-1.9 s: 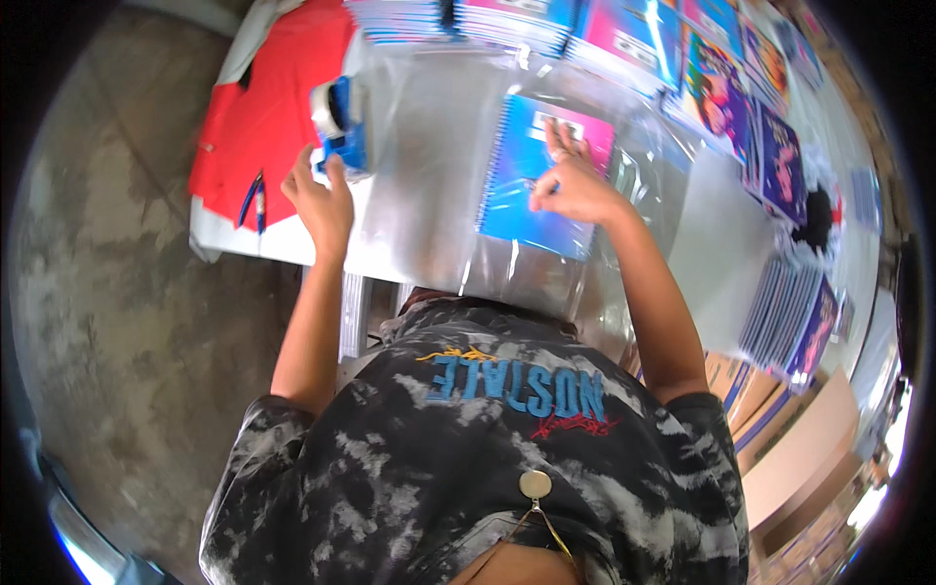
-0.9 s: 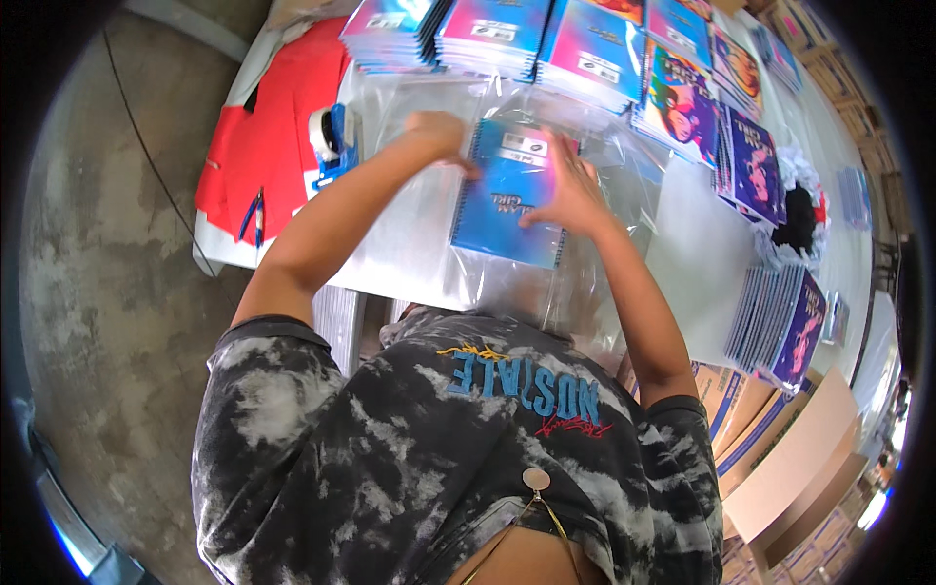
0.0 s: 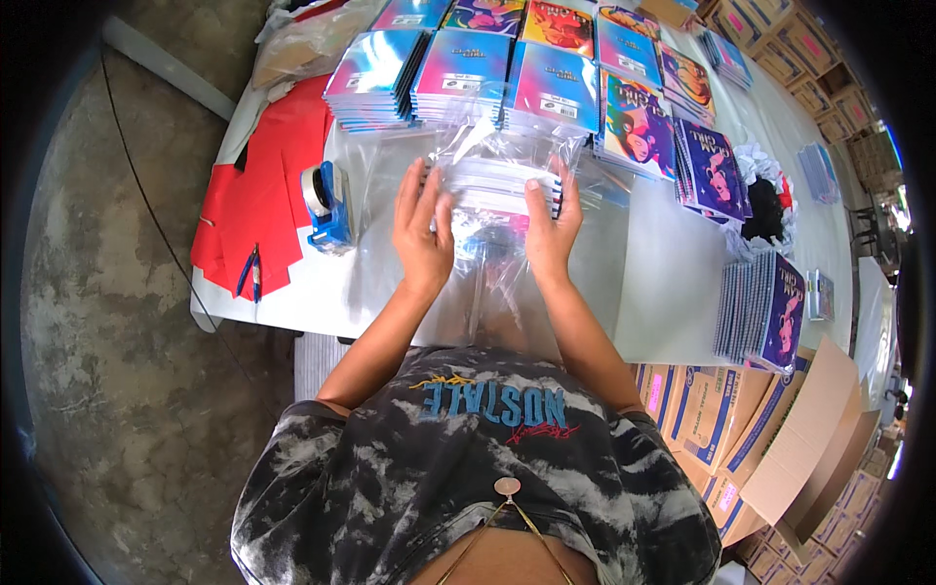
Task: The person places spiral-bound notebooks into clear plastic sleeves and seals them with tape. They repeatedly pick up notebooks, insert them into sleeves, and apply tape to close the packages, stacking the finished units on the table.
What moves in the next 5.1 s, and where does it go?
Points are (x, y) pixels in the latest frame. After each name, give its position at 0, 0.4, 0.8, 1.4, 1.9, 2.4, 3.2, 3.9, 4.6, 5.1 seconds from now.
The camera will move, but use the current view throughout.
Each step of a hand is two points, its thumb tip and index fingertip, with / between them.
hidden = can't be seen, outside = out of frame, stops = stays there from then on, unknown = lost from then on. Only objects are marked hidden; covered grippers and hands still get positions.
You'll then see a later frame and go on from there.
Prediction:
stack of blue-pink spiral notebooks: (494, 197) (488, 213) (492, 252) stops
clear plastic wrapping sheet: (494, 190) (492, 196) (492, 252) (497, 257) (495, 256) (508, 251) (488, 254) (491, 255) (498, 258) (500, 260)
left hand: (452, 199)/(431, 170) (453, 202)/(442, 199) (449, 219)/(433, 222) (475, 190)/(450, 191) (475, 190)/(444, 190) (475, 244)/(441, 219) (417, 187)/(418, 169) (425, 182)/(393, 165) (390, 245)/(392, 254) (407, 258)/(405, 269)
right hand: (528, 186)/(549, 161) (515, 206)/(536, 189) (526, 228)/(547, 213) (495, 231)/(496, 229) (519, 227)/(520, 221) (514, 266)/(508, 250) (484, 255)/(493, 234) (583, 272)/(599, 254) (616, 283)/(618, 279) (623, 270)/(631, 263)

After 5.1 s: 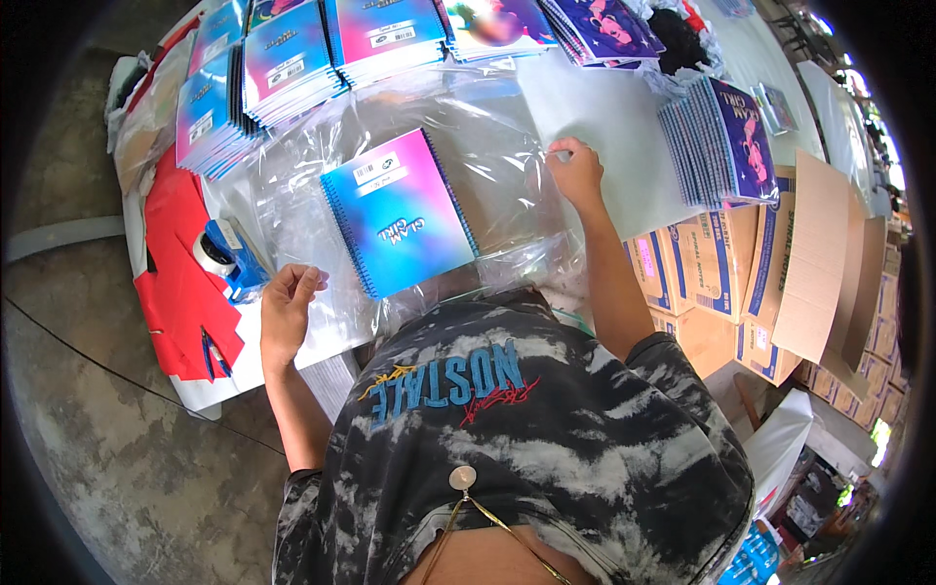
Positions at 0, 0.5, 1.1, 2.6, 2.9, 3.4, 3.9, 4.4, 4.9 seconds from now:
clear plastic wrapping sheet: (409, 214) (406, 213) (400, 214) (398, 215) (392, 214) (390, 212) (389, 209) (395, 215) (392, 216)
left hand: (313, 269)/(320, 279) (306, 267)/(313, 277) (317, 258)/(317, 267) (326, 256)/(336, 258) (380, 230)/(383, 234) (326, 137)/(313, 124) (378, 206)/(354, 172) (453, 285)/(426, 239) (371, 239)/(360, 213)
right hand: (548, 157)/(553, 146) (528, 159)/(531, 167) (511, 189)/(537, 154) (469, 175)/(479, 179) (416, 191)/(419, 201) (381, 221)/(398, 218) (388, 204)/(392, 212) (382, 217)/(397, 215) (403, 233)/(394, 225)

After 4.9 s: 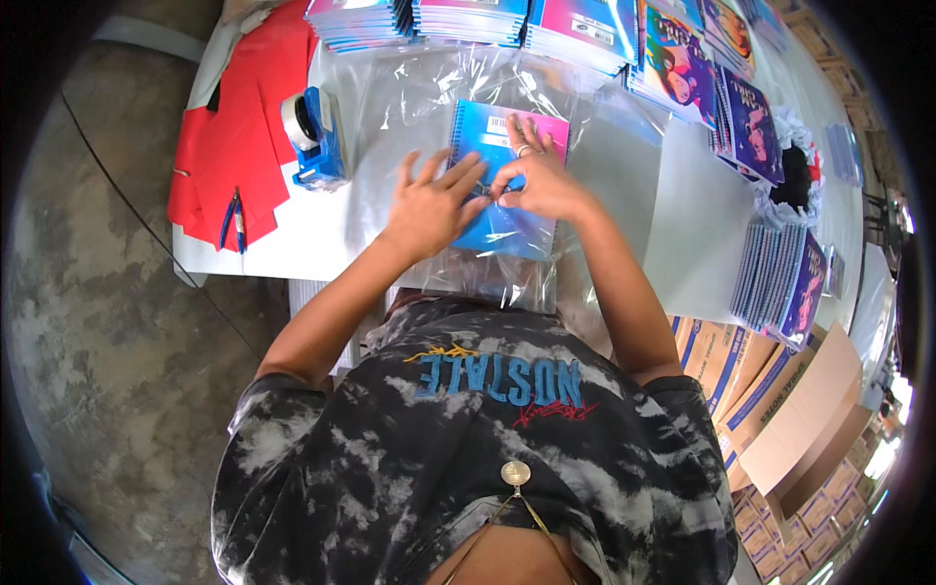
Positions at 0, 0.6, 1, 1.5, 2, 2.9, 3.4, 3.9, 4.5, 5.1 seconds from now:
stack of blue-pink spiral notebooks: (506, 180) (501, 179) (505, 173) (509, 128) (506, 135) (501, 134) (503, 127) (494, 131) (522, 134) (515, 127)
clear plastic wrapping sheet: (503, 183) (507, 180) (505, 160) (509, 128) (500, 143) (496, 149) (503, 139) (489, 146) (523, 120) (510, 127)
left hand: (479, 193)/(481, 163) (447, 123)/(452, 127) (456, 128)/(435, 108) (504, 160)/(498, 117) outside (299, 157)/(316, 163) (481, 145)/(484, 175) (555, 233)/(550, 245) (488, 53)/(467, 42) (457, 138)/(428, 97)
right hand: (503, 203)/(497, 192) (640, 172)/(664, 159) (557, 164)/(590, 121) (547, 133)/(577, 94) (511, 154)/(510, 120) (522, 153)/(523, 172) (523, 160)/(522, 166) (475, 130)/(483, 44) (560, 59)/(582, 72) (492, 140)/(489, 95)

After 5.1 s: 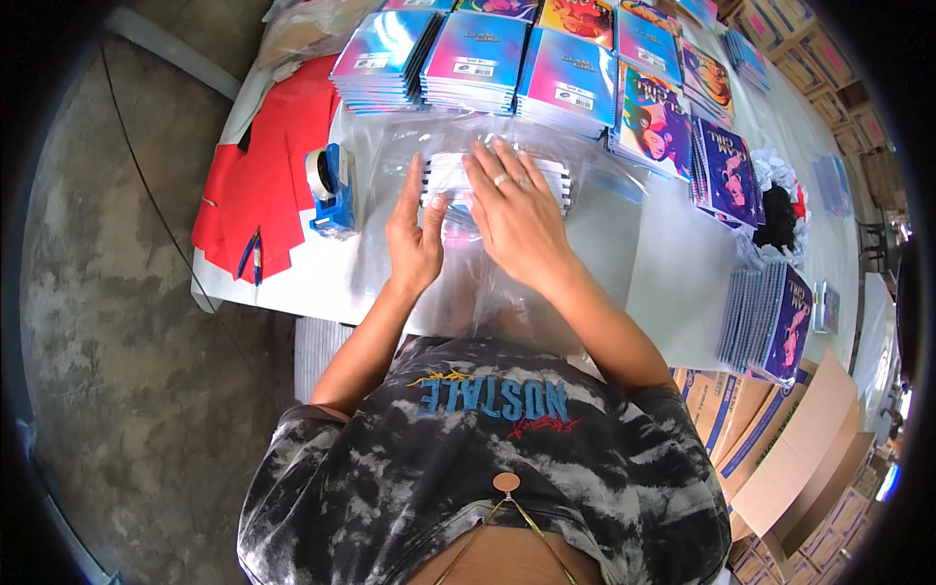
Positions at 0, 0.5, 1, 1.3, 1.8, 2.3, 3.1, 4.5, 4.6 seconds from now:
stack of blue-pink spiral notebooks: (494, 190) (501, 186) (516, 186) (503, 189) (482, 193) (481, 189) (772, 297) (802, 340) (804, 340)
clear plastic wrapping sheet: (490, 190) (501, 186) (516, 186) (502, 196) (482, 199) (483, 196) (772, 297) (802, 340) (804, 340)
left hand: (445, 199)/(424, 163) (518, 222)/(503, 168) (496, 185)/(502, 164) (454, 234)/(476, 216) (311, 223)/(329, 225) (487, 213)/(486, 250) (643, 244)/(683, 182) (796, 275)/(792, 276) (796, 274)/(792, 275)
right hand: (474, 201)/(472, 162) (508, 226)/(520, 181) (507, 214)/(513, 185) (512, 213)/(507, 200) (509, 214)/(506, 222) (510, 219)/(510, 217) (749, 348)/(790, 309) (748, 375)/(748, 381) (750, 374)/(750, 379)

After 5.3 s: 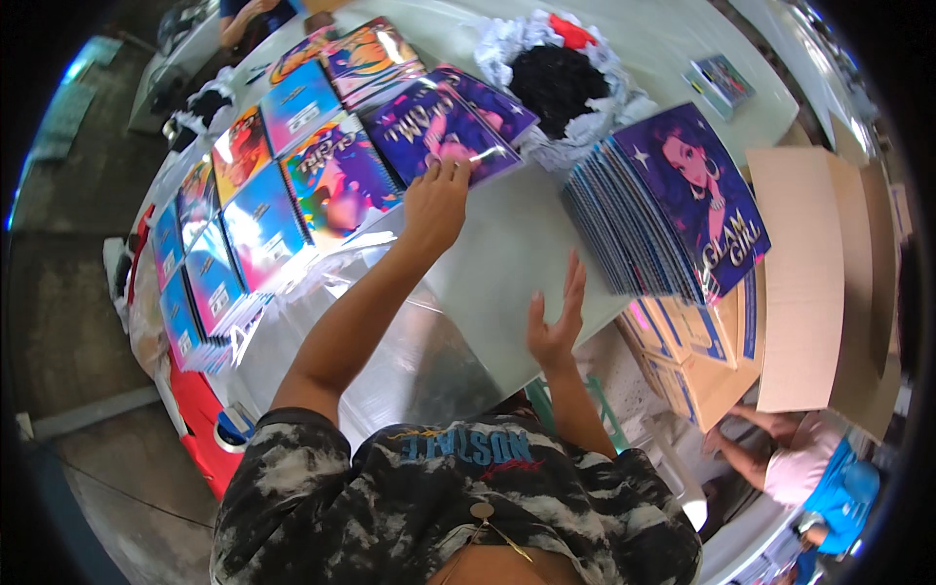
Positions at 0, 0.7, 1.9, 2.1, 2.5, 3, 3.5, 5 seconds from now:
purple Glam Girl notebook: (436, 135) (465, 286) (345, 338) stops
multicolour Glam Girl notebook: (339, 178) (216, 227) (317, 370) (317, 370) (317, 370) (317, 370) hidden hidden
blue-pink notebook with purple portrait cover: (215, 278) (215, 278) (215, 278) (211, 278) (278, 398) (297, 392) hidden hidden
blue-pink notebook with yellow-green portrait cover: (266, 227) (266, 227) (266, 227) (266, 227) (275, 220) (243, 213) (290, 372) (336, 367)
blue-pink spiral notebook: (181, 317) (181, 317) (181, 317) (181, 317) (181, 317) (181, 328) (358, 428) (370, 380)
red-orange Glam Girl notebook: (241, 152) (241, 152) (241, 152) (241, 152) (241, 152) (241, 152) (241, 152) (290, 112)
blue-pink notebook with orange face cover: (300, 105) (300, 105) (300, 105) (300, 105) (300, 105) (300, 105) (300, 105) (296, 67)
left hand: (472, 190)/(467, 165) (183, 252)/(192, 258) (290, 353)/(280, 329) (238, 295)/(224, 279) (257, 353)/(246, 333) (212, 339)/(193, 336) (337, 420)/(328, 425) (235, 171)/(204, 179)
right hand: (531, 297)/(587, 263) (505, 327)/(504, 292) (376, 322)/(373, 298) (303, 232)/(319, 190) (293, 229)/(308, 170) (313, 205)/(304, 178) (339, 361)/(317, 360) (316, 97)/(330, 75)

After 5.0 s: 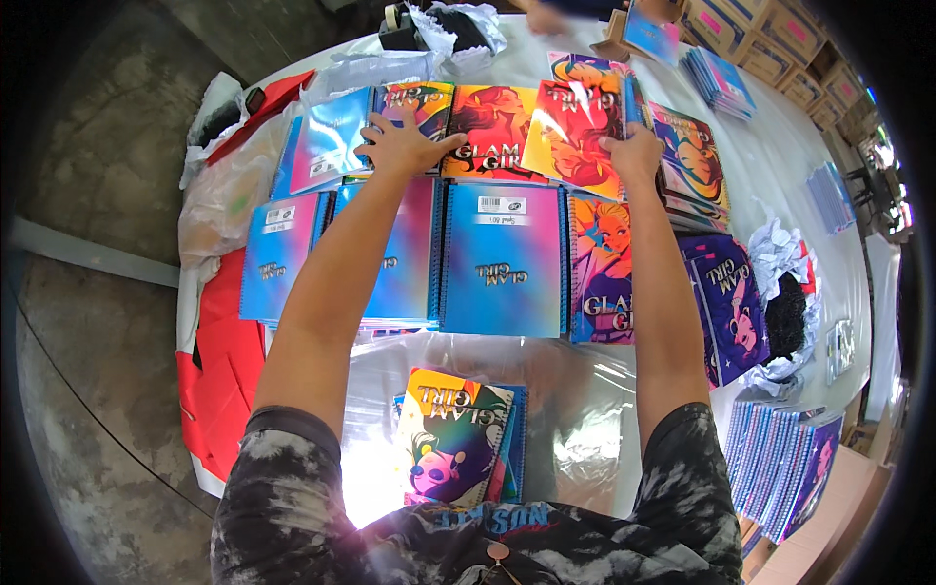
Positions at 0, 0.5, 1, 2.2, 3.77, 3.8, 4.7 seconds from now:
blue-pink spiral notebook: (331, 140) (336, 152) (352, 467) (391, 454) hidden hidden hidden
red-orange Glam Girl notebook: (578, 136) (696, 86) (808, 483) outside outside outside (422, 530)
blue-pink notebook with orange face cover: (632, 105) (759, 99) (823, 303) hidden (724, 503) (703, 530) (442, 577)
left hand: (459, 135)/(404, 107) (395, 120)/(359, 103) (336, 401)/(341, 385) (381, 456)/(387, 447) (464, 482)/(455, 452) (464, 465)/(456, 437) (417, 511)/(391, 446)
right hand: (601, 140)/(625, 130) (706, 119)/(722, 116) (805, 491)/(833, 457) (585, 540)/(582, 553) unknown

